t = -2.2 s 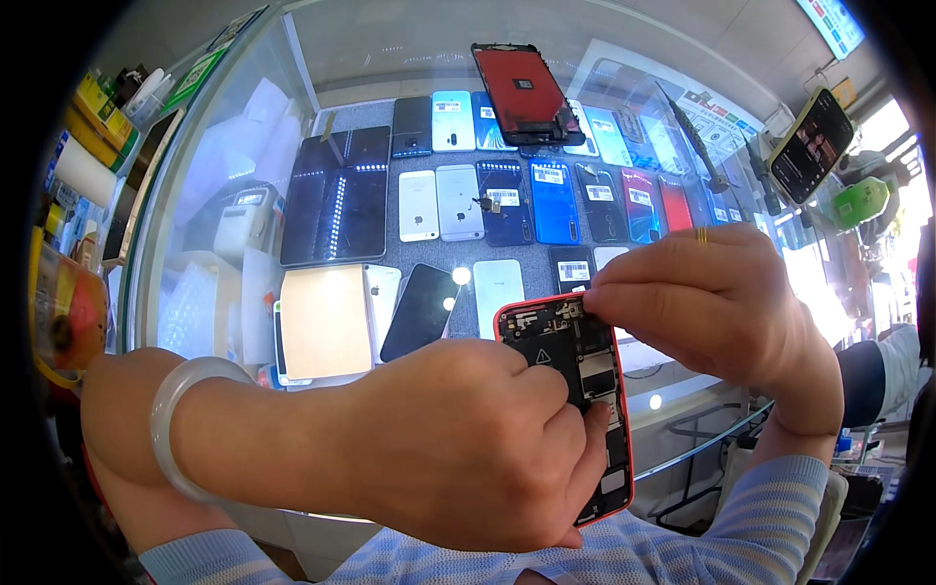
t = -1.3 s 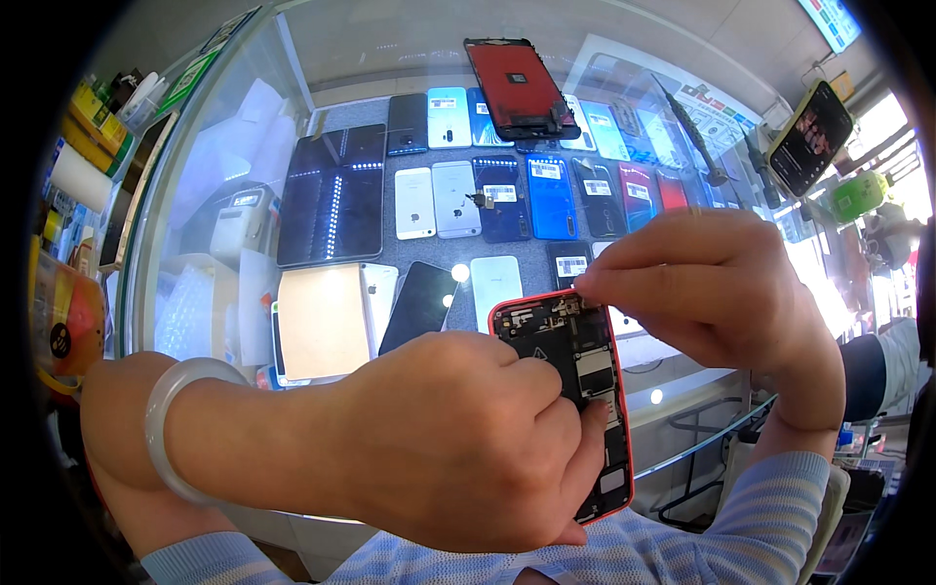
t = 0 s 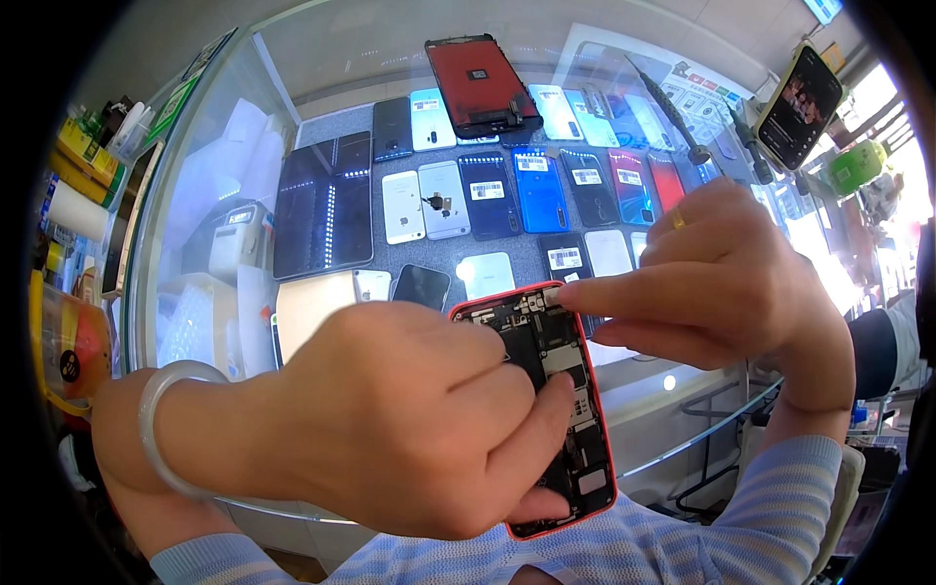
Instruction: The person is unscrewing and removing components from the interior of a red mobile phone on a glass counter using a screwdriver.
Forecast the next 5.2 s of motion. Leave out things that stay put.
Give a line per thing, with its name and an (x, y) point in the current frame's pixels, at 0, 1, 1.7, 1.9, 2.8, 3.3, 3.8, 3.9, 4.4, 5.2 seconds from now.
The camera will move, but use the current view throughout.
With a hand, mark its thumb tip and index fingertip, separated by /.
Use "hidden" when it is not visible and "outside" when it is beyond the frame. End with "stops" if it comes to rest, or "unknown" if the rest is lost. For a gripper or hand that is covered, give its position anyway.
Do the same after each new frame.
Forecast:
small silver camera module: (553, 297) (555, 298) (557, 289) (553, 293) (551, 276) stops
left hand: (534, 475)/(551, 383) (498, 408)/(536, 328) (499, 397)/(540, 310) (500, 402)/(536, 314) (500, 379)/(525, 295) (501, 388)/(529, 295) (509, 392)/(529, 296) (508, 391)/(529, 294) (508, 380)/(520, 287) (508, 386)/(529, 307)
right hand: (607, 330)/(575, 297) (623, 322)/(591, 310) (622, 320)/(587, 311) (620, 311)/(594, 301) (584, 280)/(579, 266) (570, 286)/(559, 267) (581, 285)/(573, 271) (584, 284)/(576, 271) (589, 280)/(580, 274) (581, 286)/(571, 267)

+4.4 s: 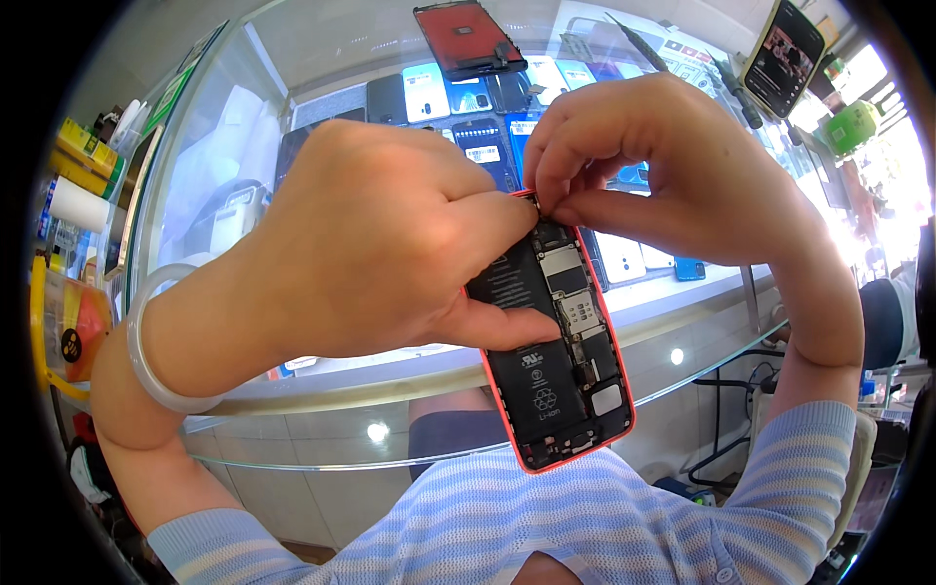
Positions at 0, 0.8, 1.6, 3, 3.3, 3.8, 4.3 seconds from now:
left hand: (506, 312)/(511, 210) (506, 318)/(521, 228) (494, 313)/(517, 226) (503, 319)/(521, 225) (497, 321)/(514, 229) (502, 322)/(511, 223) (500, 323)/(516, 221)
right hand: (581, 206)/(572, 197) (574, 212)/(562, 192) (558, 208)/(540, 192) (553, 219)/(537, 196) (562, 221)/(542, 199) (568, 218)/(556, 203) (573, 215)/(564, 198)

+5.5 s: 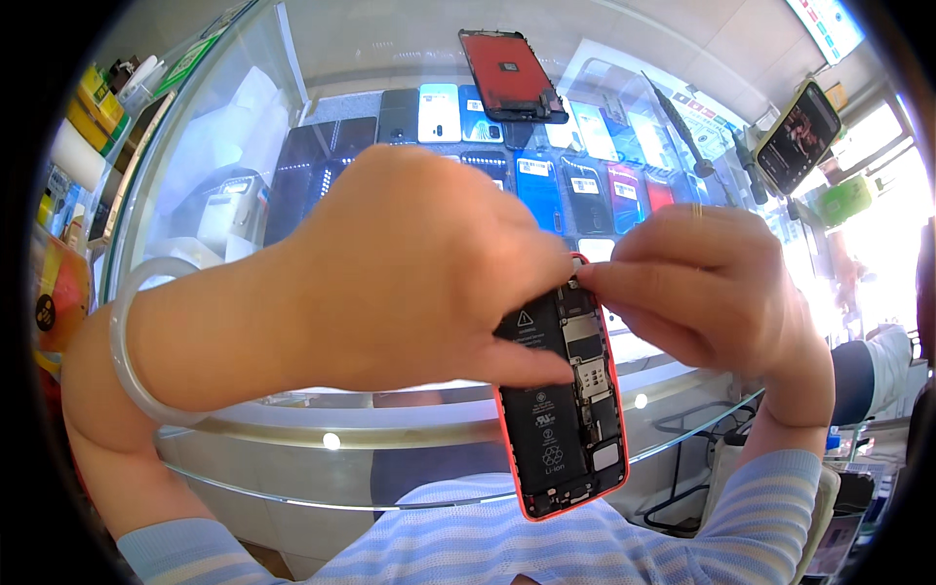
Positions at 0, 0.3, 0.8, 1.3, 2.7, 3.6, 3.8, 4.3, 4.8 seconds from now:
opened red phone body: (557, 385) (550, 386) (551, 382) (538, 385) (523, 389) (527, 394) (525, 393) (523, 390) hidden
small silver camera module: (578, 268) (572, 269) hidden hidden (551, 268) (543, 269) (546, 271) (538, 274) (546, 272)
left hand: (514, 346)/(538, 279) (525, 272)/(555, 251) (524, 258)/(548, 257) (516, 266)/(540, 255) (489, 324)/(529, 274) stops
right hand: (620, 300)/(602, 276) (601, 273)/(604, 263) (597, 263)/(573, 238) (590, 273)/(580, 258) (575, 325)/(587, 303) (583, 339)/(582, 305) (583, 343)/(576, 305) (568, 335)/(583, 316) (567, 331)/(581, 317)

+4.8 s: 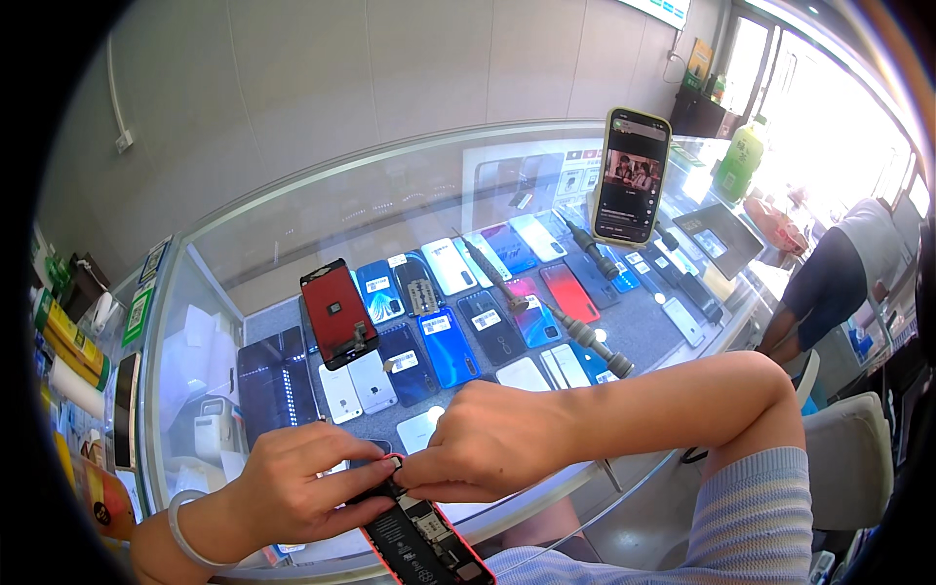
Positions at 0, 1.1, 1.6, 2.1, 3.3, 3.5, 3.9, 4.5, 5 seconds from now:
right hand: (423, 495)/(438, 480) (443, 477)/(456, 458) (422, 447)/(409, 438) (425, 447)/(417, 444) (420, 444)/(409, 430) stops

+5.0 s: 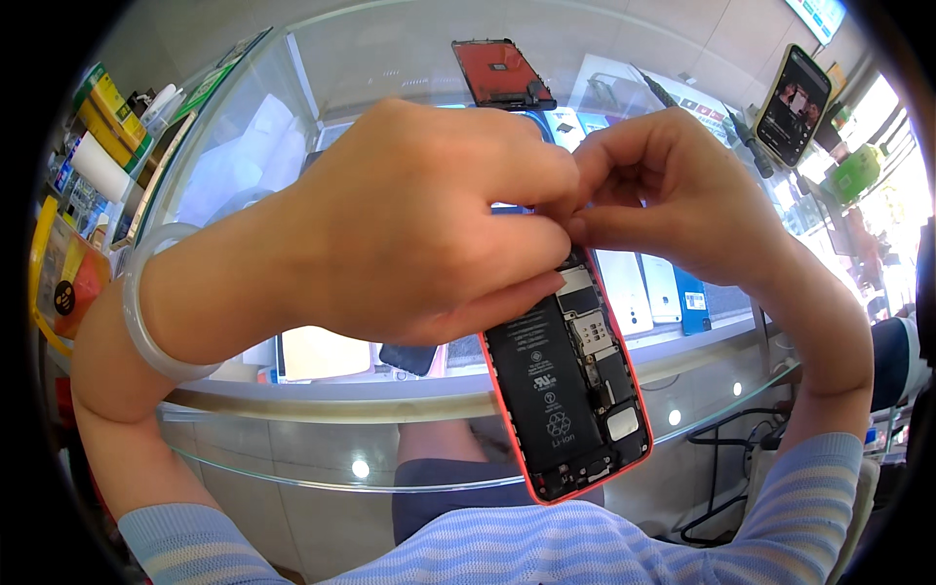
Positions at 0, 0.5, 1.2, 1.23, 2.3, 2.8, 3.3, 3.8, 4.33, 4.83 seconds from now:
small silver camera module: hidden (565, 231) (557, 224) (557, 222) (560, 223) (553, 226) (549, 232) (544, 240) stops
left hand: (517, 269)/(544, 245) (509, 266)/(539, 227) (528, 292)/(544, 226) (528, 292)/(543, 226) (500, 281)/(526, 228) (503, 283)/(526, 217) (505, 436)/(530, 296) (486, 492)/(516, 306) (497, 491)/(506, 303) (504, 495)/(517, 313)
right hand: (570, 240)/(565, 219) (584, 240)/(572, 220) (584, 232)/(585, 216) (586, 229)/(586, 214) (610, 241)/(583, 238) (621, 242)/(577, 248) (618, 246)/(576, 239) (612, 264)/(572, 241) (618, 276)/(571, 237) (616, 287)/(561, 231)

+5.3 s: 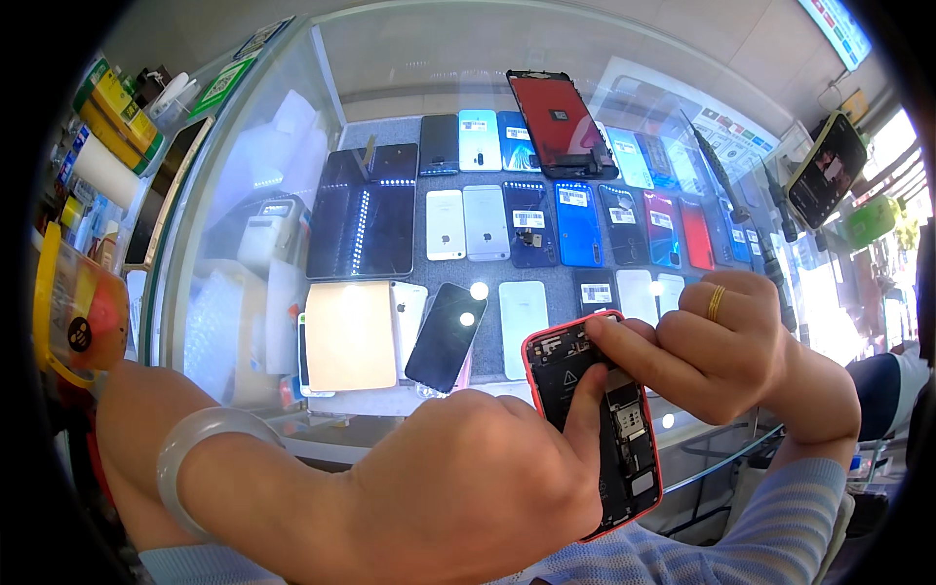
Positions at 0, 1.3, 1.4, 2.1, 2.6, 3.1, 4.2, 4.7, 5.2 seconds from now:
left hand: (527, 482)/(582, 380) (543, 481)/(582, 384) (530, 471)/(578, 384) (530, 453)/(572, 383) (540, 460)/(587, 380) (533, 452)/(573, 385) (553, 528)/(567, 390) (532, 509)/(564, 375) (542, 516)/(572, 389)
right hand: (652, 347)/(621, 318) (632, 350)/(608, 327) (638, 345)/(614, 326) (637, 347)/(610, 330) (642, 349)/(615, 332) (636, 347)/(611, 331) (731, 160)/(724, 150) (651, 214)/(631, 193) (654, 228)/(653, 215)

